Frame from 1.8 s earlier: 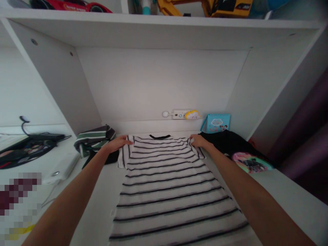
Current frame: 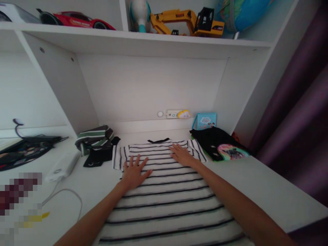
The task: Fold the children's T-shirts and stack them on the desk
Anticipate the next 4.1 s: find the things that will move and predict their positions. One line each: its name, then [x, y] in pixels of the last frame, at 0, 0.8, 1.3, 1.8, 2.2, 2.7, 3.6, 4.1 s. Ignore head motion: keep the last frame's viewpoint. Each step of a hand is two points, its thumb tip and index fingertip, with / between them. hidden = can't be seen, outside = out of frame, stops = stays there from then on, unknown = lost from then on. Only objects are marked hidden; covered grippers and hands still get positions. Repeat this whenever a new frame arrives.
white T-shirt with black stripes: [165, 186] [165, 186] [165, 186] [165, 186] [165, 186] [165, 186] [164, 175] [167, 175]
right hand: [173, 155]/[171, 148] [148, 148]/[149, 141] [165, 154]/[165, 146] [187, 199]/[182, 179] [207, 210]/[203, 187] [174, 154]/[176, 146] [108, 237]/[108, 235] [145, 201]/[136, 197]

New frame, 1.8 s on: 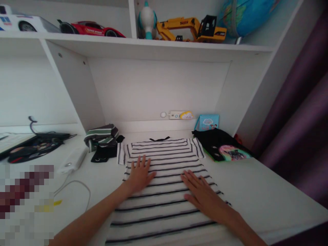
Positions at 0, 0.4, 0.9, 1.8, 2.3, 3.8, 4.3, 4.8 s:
white T-shirt with black stripes: [165, 182] [165, 182] [165, 182] [165, 172] [169, 171] [172, 177] [170, 170] [173, 178]
left hand: [156, 173]/[150, 160] [146, 222]/[147, 192] [153, 152]/[148, 145] [128, 147]/[125, 144] [125, 141]/[123, 140] [145, 138]/[144, 136] [162, 148]/[160, 141] [164, 159]/[165, 152]
right hand: [187, 194]/[183, 175] [206, 206]/[203, 184] [176, 152]/[178, 145] [115, 222]/[114, 220] [149, 192]/[140, 188] unknown

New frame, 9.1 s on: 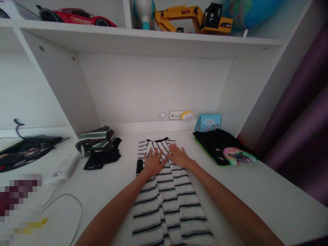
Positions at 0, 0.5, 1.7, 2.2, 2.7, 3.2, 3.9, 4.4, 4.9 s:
white T-shirt with black stripes: [165, 183] [165, 183] [169, 199] [165, 176] [166, 173] [166, 143] [171, 171] [170, 184] [168, 182]
left hand: [166, 159]/[163, 150] [167, 159]/[163, 150] outside/[145, 239] [147, 158]/[145, 157] [147, 157]/[145, 154] [144, 140]/[145, 136] [162, 205]/[176, 197] [159, 176]/[150, 159] [166, 185]/[155, 163]
right hand: [167, 154]/[170, 146] outside unknown

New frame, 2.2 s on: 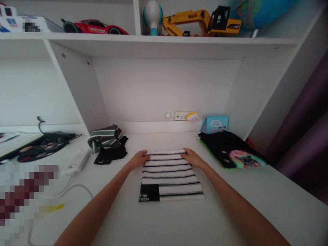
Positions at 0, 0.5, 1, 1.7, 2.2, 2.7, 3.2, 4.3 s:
white T-shirt with black stripes: [169, 175] [170, 172] [171, 143] [175, 170] [173, 182] [171, 180] [172, 179] [195, 156]
left hand: [152, 157]/[150, 155] [152, 155]/[150, 152] [149, 139]/[151, 134] [165, 200]/[179, 195] [163, 174]/[155, 158] [170, 183]/[160, 161] [152, 180]/[148, 169] [180, 155]/[176, 148]
right hand: [182, 155]/[181, 155] [182, 155]/[184, 154] [198, 147]/[194, 143] [196, 187]/[192, 182] [177, 168]/[177, 154] [175, 175]/[174, 159] [196, 169]/[196, 163] [211, 149]/[205, 147]

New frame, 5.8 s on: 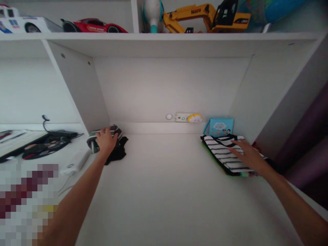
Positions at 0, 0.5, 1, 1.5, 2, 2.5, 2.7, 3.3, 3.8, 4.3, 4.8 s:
white T-shirt with black stripes: [229, 154] [238, 156] stops
green and brown striped T-shirt: [105, 136] [157, 124] [189, 177] [180, 160] [177, 130] [193, 149] [190, 173] [175, 189] [174, 188] [170, 199] [179, 222]
left hand: [119, 135]/[114, 131] [140, 112]/[144, 119] [180, 164]/[189, 153] [171, 136]/[166, 131] [152, 98]/[150, 102] [74, 26]/[93, 35] [132, 87]/[130, 90] [155, 175]/[158, 162] [147, 176]/[147, 166] [131, 220]/[137, 194] [136, 205]/[122, 171]
right hand: [230, 148]/[230, 142] [195, 150]/[193, 141] [200, 166]/[192, 154] [206, 156]/[204, 150] [227, 68]/[235, 71] unknown

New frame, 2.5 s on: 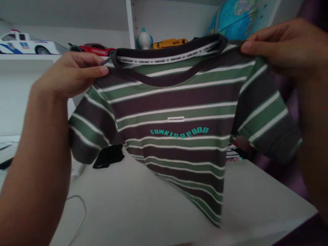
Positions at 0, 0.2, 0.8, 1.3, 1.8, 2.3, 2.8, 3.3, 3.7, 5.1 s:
green and brown striped T-shirt: [177, 133] [180, 158] [170, 181] [170, 180] [166, 186] [174, 191] [171, 140] [162, 130] [162, 144] [164, 181]
left hand: [107, 68]/[114, 69] [133, 98]/[131, 100] [153, 170]/[154, 160] [145, 172]/[145, 164] [137, 204]/[139, 185] [143, 181]/[129, 162] [163, 175]/[163, 179] [73, 76]/[73, 70] [119, 98]/[120, 98] [153, 158]/[151, 151]
right hand: [243, 48]/[233, 57] [201, 91]/[205, 93] [174, 169]/[174, 158] [168, 167]/[168, 158] [164, 196]/[157, 181] [146, 173]/[130, 157] [171, 88]/[172, 87] [187, 91]/[187, 93] unknown

